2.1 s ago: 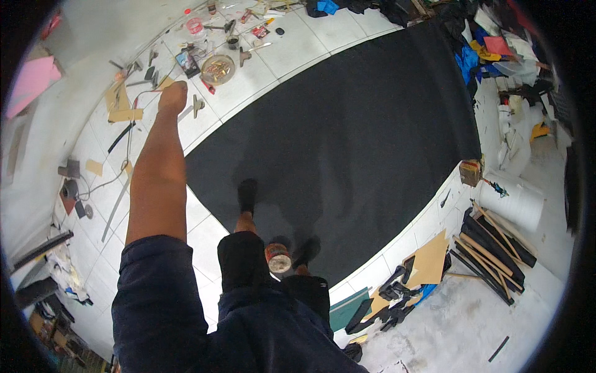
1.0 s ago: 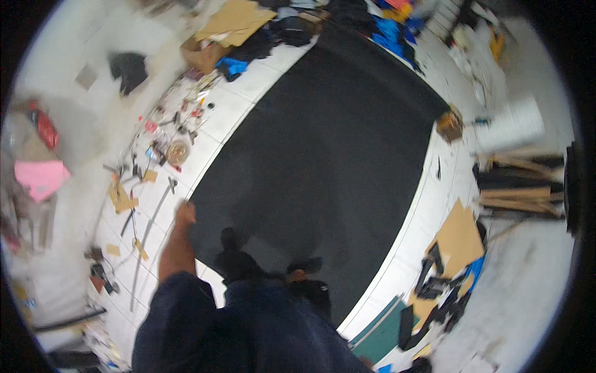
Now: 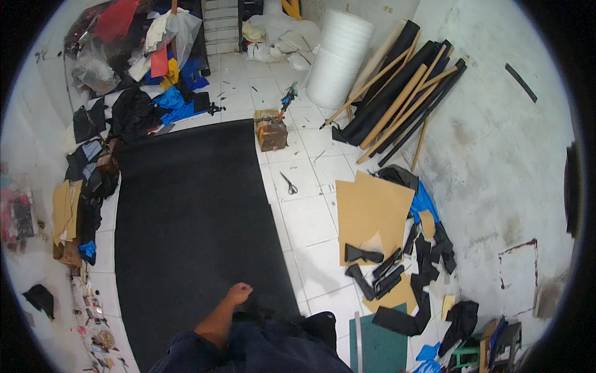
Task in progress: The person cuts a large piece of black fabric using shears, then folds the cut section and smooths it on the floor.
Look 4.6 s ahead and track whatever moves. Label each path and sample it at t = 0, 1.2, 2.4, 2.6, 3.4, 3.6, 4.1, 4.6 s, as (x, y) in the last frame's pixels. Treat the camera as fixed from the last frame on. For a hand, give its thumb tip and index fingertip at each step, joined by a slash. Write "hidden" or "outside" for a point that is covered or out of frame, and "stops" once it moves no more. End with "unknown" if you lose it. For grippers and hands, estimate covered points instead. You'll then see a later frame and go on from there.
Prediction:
large black fabric sheet: (191, 228) (191, 228) (215, 189) (218, 195) (235, 208) (236, 211) (233, 217) (218, 230)
left hand: (251, 288)/(249, 289) (318, 179)/(314, 180) (278, 183)/(274, 185) (275, 179)/(270, 181) (276, 234)/(266, 237) (276, 235)/(266, 238) (277, 236)/(268, 238) (272, 215)/(264, 215)
right hand: (396, 360)/(392, 362) (345, 148)/(346, 149) (242, 131)/(244, 131) (241, 145)/(243, 145) (261, 172)/(251, 172) stops

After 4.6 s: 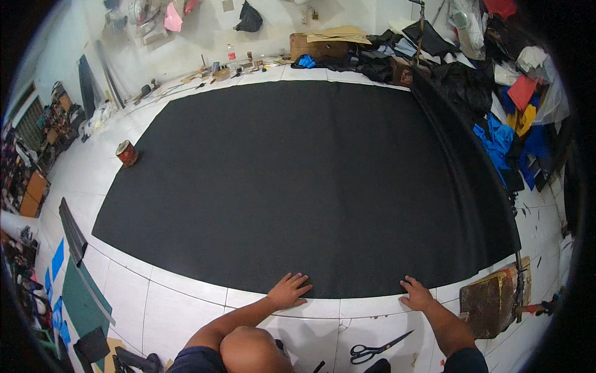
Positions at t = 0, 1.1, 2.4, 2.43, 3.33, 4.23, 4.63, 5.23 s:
large black fabric sheet: (298, 186) (296, 189) (335, 230) (335, 230) (336, 221) (331, 201) (321, 188) (325, 170)
black-handled shears: (378, 350) (387, 337) (342, 323) (342, 323) (344, 298) (345, 246) (341, 195) (342, 181)
left hand: (305, 300)/(310, 284) (332, 301)/(338, 293) (334, 299)/(337, 294) (334, 299)/(337, 294) (334, 301)/(337, 297) (326, 315)/(335, 301) (328, 320)/(337, 303) (327, 199)/(316, 184)
right hand: (402, 299)/(404, 281) (371, 355)/(380, 357) (331, 340)/(338, 347) (332, 340)/(338, 347) (335, 316)/(340, 325) (336, 258)/(341, 272) (336, 200)/(340, 217) (334, 190)/(338, 206)

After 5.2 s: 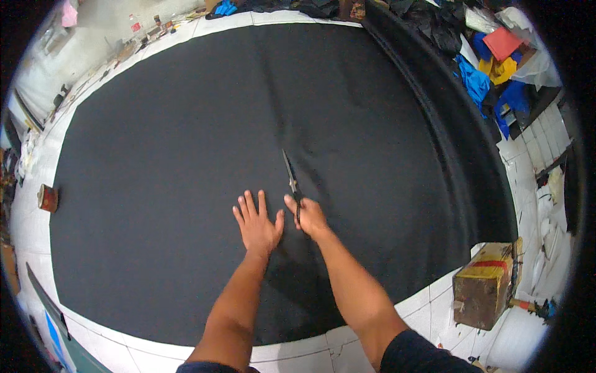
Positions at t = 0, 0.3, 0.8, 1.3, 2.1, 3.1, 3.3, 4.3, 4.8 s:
large black fabric sheet: (265, 168) (269, 170) (264, 160) (263, 122) (251, 85) (223, 81) (221, 98) (191, 231) (180, 165)
black-handled shears: (293, 185) (294, 189) (282, 132) (280, 103) (264, 52) (366, 180) (333, 170) (415, 332) (408, 341)
left hand: (277, 211)/(257, 192) (281, 219)/(262, 198) (284, 228)/(263, 207) (258, 133)/(247, 129) (258, 109)/(244, 100) (265, 103)/(252, 95) (247, 102)/(233, 93) outside outside
right hand: (284, 197)/(294, 215) (288, 207)/(299, 220) (276, 144)/(287, 160) (273, 112)/(282, 129) (259, 59)/(266, 71) (335, 166)/(356, 159) (323, 181)/(345, 166) (378, 328)/(390, 308) (460, 214)/(461, 218)

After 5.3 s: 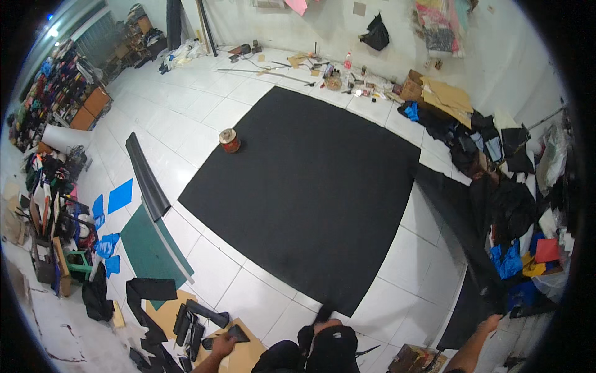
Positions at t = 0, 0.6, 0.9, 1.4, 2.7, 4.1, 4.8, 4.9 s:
large black fabric sheet: (345, 205) (328, 151) (306, 131) (253, 78) (237, 43) (257, 87) (271, 101) (268, 109)
rusty red tin can: (229, 141) (229, 141) (229, 141) (229, 141) (229, 141) (229, 141) (226, 152) (223, 153)
left hand: (234, 337)/(232, 336) (186, 315)/(187, 322) (170, 264)/(170, 271) (171, 86)/(172, 86) (195, 79)/(197, 81) (268, 126)/(272, 128) (278, 112)/(283, 111) (278, 112)/(283, 112)
right hand: (502, 313)/(494, 315) (441, 292)/(443, 299) (421, 284)/(426, 292) (342, 204)/(348, 218) (176, 118)/(175, 122) (219, 162)/(224, 165) (222, 151)/(222, 155) (215, 151)/(215, 157)

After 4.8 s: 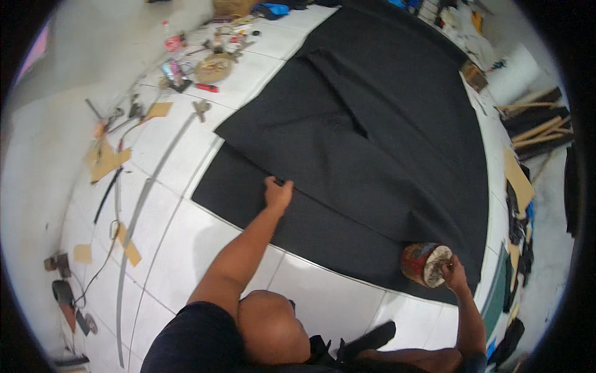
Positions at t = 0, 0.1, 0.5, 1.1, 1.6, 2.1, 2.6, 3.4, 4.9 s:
large black fabric sheet: (363, 145) (369, 162) (384, 186) (377, 171) (371, 160) (347, 165) (357, 164) (415, 198) (441, 213)
rusty red tin can: (427, 264) (422, 275) (417, 326) (407, 320) stops
left hand: (289, 184)/(274, 177) (293, 183)/(278, 178) (287, 172)/(280, 167) (258, 227)/(254, 219) (241, 215)/(234, 209) (234, 212)/(223, 203) (230, 205)/(215, 196) (279, 245)/(282, 225) (285, 253)/(299, 235)
right hand: (443, 264)/(448, 259) (443, 279)/(446, 275) (432, 329)/(434, 330) (401, 286)/(408, 251) (419, 283)/(422, 264) (420, 286)/(428, 269) (420, 288)/(424, 278) (401, 293)/(404, 286) (459, 301)/(454, 305)

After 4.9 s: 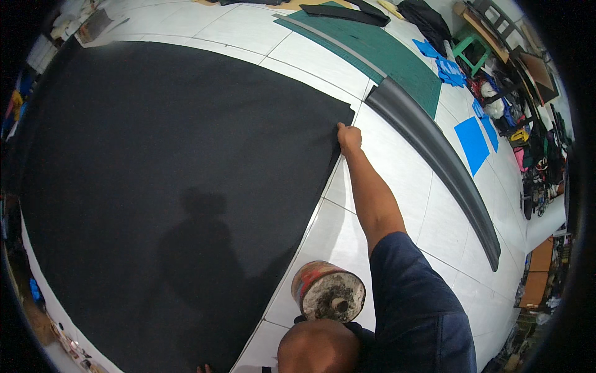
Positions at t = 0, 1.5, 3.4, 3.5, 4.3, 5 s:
large black fabric sheet: (177, 182) (178, 177) (187, 184) (188, 184) (170, 195) (149, 316)
rusty red tin can: (328, 293) (328, 293) (328, 293) (328, 293) (330, 283) (306, 262)
right hand: (339, 125)/(341, 133) (339, 107)/(344, 107) (345, 107)/(346, 102) (344, 107)/(345, 102) (346, 298)/(347, 278) (314, 257)/(318, 242)

